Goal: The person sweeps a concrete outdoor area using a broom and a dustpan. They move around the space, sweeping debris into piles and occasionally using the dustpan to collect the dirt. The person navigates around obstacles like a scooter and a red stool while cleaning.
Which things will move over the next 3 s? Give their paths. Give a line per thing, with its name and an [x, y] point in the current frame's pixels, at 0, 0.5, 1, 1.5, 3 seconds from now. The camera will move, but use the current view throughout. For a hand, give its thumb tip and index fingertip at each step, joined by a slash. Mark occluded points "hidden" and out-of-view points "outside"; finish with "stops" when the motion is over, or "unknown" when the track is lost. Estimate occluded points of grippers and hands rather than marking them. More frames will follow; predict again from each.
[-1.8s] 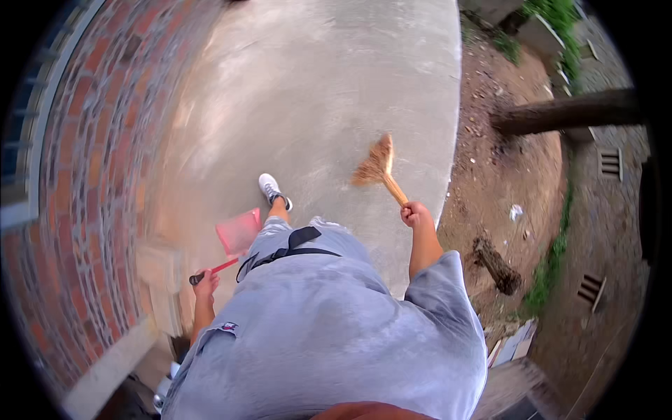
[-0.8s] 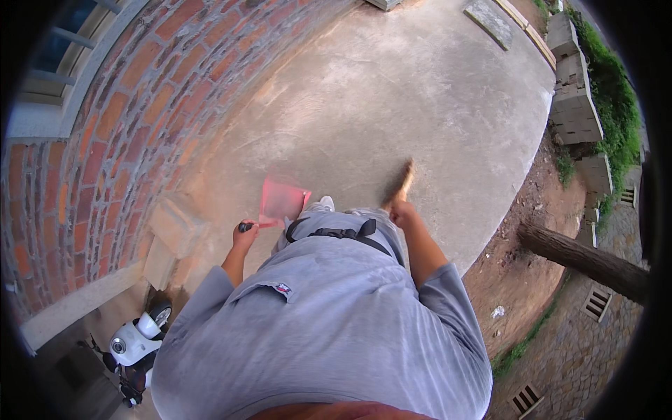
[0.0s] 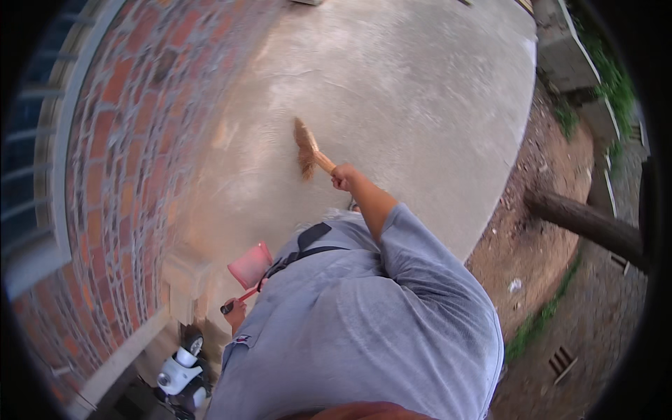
straw hand broom: [312, 153] [466, 190] [452, 160] [352, 42] [519, 109]
red long-handled dustpan: [250, 270] [291, 174] [287, 92] [278, 100] [429, 3]
left hand: [232, 301]/[231, 299] [241, 197]/[240, 196] [254, 121]/[253, 119] [244, 116]/[243, 115] outside
right hand: [332, 175]/[334, 175] [462, 222]/[462, 222] [450, 164]/[448, 166] [359, 72]/[359, 72] [512, 113]/[514, 113]

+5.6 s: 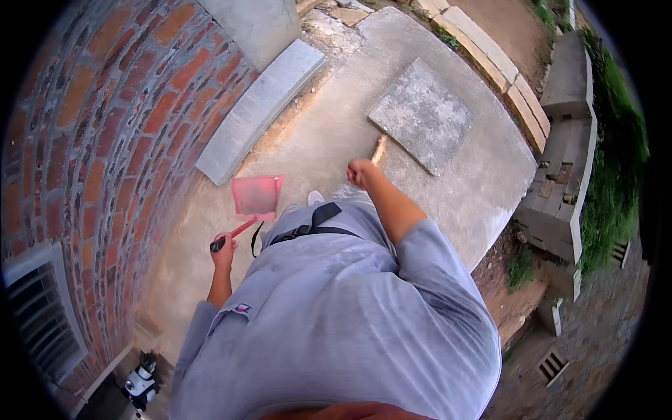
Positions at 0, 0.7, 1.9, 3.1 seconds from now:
straw hand broom: [378, 153] [353, 73] [328, 102] [246, 245]
red long-handled dustpan: [255, 201] [245, 232] [311, 235] [345, 309]
left hand: [229, 234]/[230, 234] [229, 258]/[234, 262] [308, 285]/[311, 286] [373, 318]/[374, 317]
right hand: [351, 173]/[351, 172] [368, 117]/[372, 118] [369, 111]/[372, 106] [249, 235]/[249, 233]

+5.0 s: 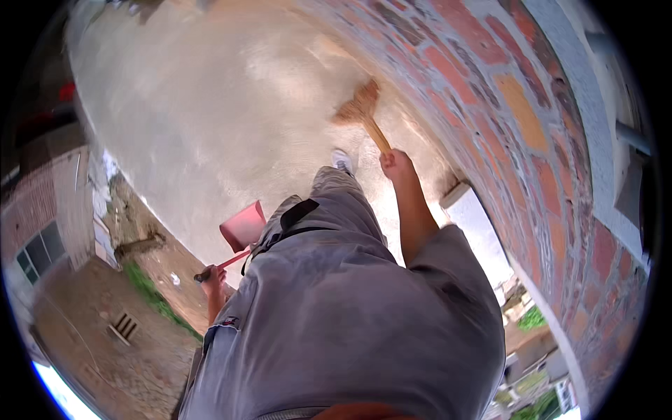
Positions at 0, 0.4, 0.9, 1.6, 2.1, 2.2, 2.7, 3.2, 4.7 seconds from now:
straw hand broom: [365, 114] [445, 196] [382, 124] [304, 102] [256, 94] [241, 79] [208, 42] [164, 57] [137, 13]
red long-handled dustpan: [243, 231] [256, 199] [249, 138] [209, 197] [203, 220] [201, 212] [168, 174] [144, 146] [116, 113]
left hand: [218, 266]/[217, 265] [209, 218]/[208, 215] [203, 176]/[202, 175] [194, 224]/[195, 224] [198, 234]/[199, 236] [194, 235]/[195, 237] [151, 213]/[155, 213] [132, 178]/[135, 179] [96, 140]/[99, 139]
right hand: [375, 137]/[376, 140] [417, 206]/[420, 210] [406, 172]/[406, 175] [392, 177]/[392, 175] [268, 96]/[268, 97] [249, 83]/[249, 82] [219, 45]/[219, 44] [184, 47]/[184, 46] [139, 18]/[140, 18]

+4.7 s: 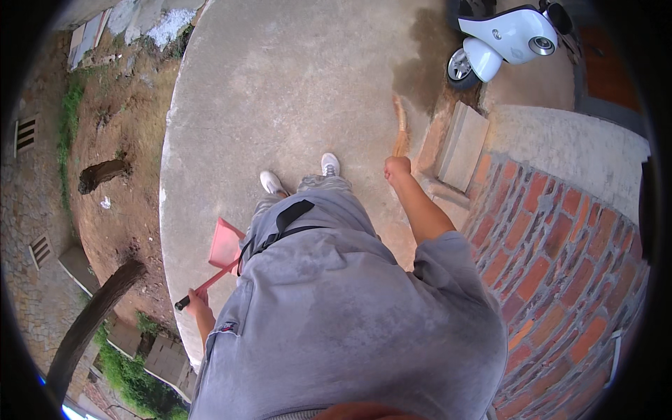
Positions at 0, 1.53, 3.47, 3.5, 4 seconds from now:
straw hand broom: [401, 134] [146, 91] [132, 37] [134, 33] outside
red long-handled dustpan: [225, 249] [173, 177] [131, 84] [131, 81] [152, 25]
left hand: [190, 287]/[195, 289] [160, 211]/[162, 213] [127, 102]/[127, 104] [126, 99]/[126, 102] [135, 42]/[137, 44]
right hand: [387, 163]/[387, 159] [190, 73]/[190, 73] [167, 6]/[169, 7] [169, 3]/[172, 3] outside

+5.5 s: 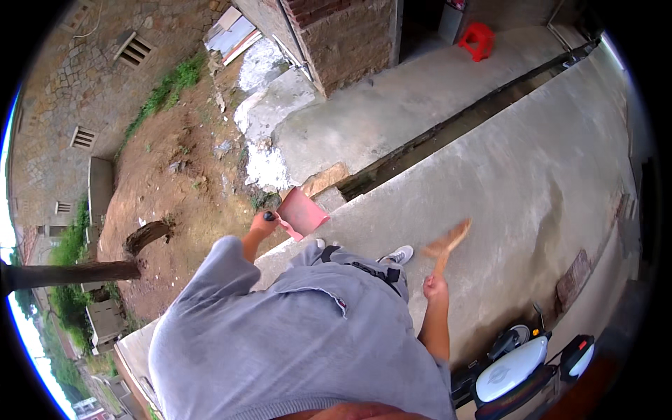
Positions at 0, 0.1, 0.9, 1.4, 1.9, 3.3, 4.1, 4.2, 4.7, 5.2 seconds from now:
straw hand broom: [445, 247] [450, 233] [483, 296] [479, 341] [502, 292] [578, 161] [600, 250] [598, 248] [604, 219] [610, 150]
red long-handled dustpan: [299, 214] [303, 215] [433, 189] [504, 152] [530, 150] [562, 139] [584, 151] [587, 151] [592, 146] [596, 137]
left hand: [279, 220]/[278, 219] [283, 222]/[281, 221] [411, 162]/[407, 165] [492, 132]/[488, 134] [517, 128]/[514, 127] [557, 118]/[555, 118] [583, 126]/[581, 126] [585, 129]/[584, 129] [589, 136]/[588, 136] [594, 128]/[592, 127]
right hand: [433, 275]/[433, 277] [441, 264]/[442, 266] [467, 318]/[466, 320] [477, 317]/[478, 319] [510, 287]/[511, 288] [579, 173]/[579, 174] [595, 246]/[594, 246] [593, 245]/[593, 246] [602, 219]/[604, 220] [611, 168]/[611, 169]

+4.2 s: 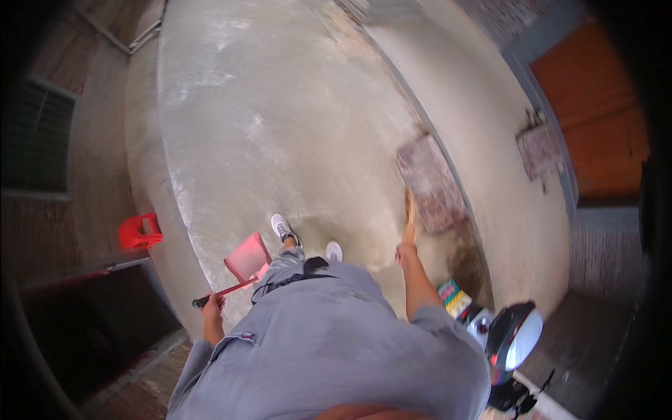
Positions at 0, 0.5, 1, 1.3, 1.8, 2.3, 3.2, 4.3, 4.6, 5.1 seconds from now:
straw hand broom: [410, 218] [366, 192] [243, 114] [222, 111] [323, 64] [345, 51] [184, 57] outside outside outside
red long-handled dustpan: [247, 262] [235, 213] [219, 184] [214, 197] [216, 150] [205, 95] [186, 101] [181, 34] [179, 27] [177, 28]
left hand: [214, 293]/[214, 293] [220, 223]/[221, 225] [203, 209]/[203, 211] [202, 219]/[201, 221] [190, 172]/[192, 174] [193, 113]/[193, 114] [182, 111]/[181, 114] [167, 45]/[167, 46] [166, 36]/[166, 38] [167, 35]/[167, 37]
right hand: [400, 247]/[400, 245] [365, 196]/[368, 196] [274, 131]/[276, 133] [252, 113]/[254, 112] [351, 72]/[352, 73] [338, 46]/[338, 44] [198, 52]/[199, 51] outside outside [212, 9]/[212, 9]

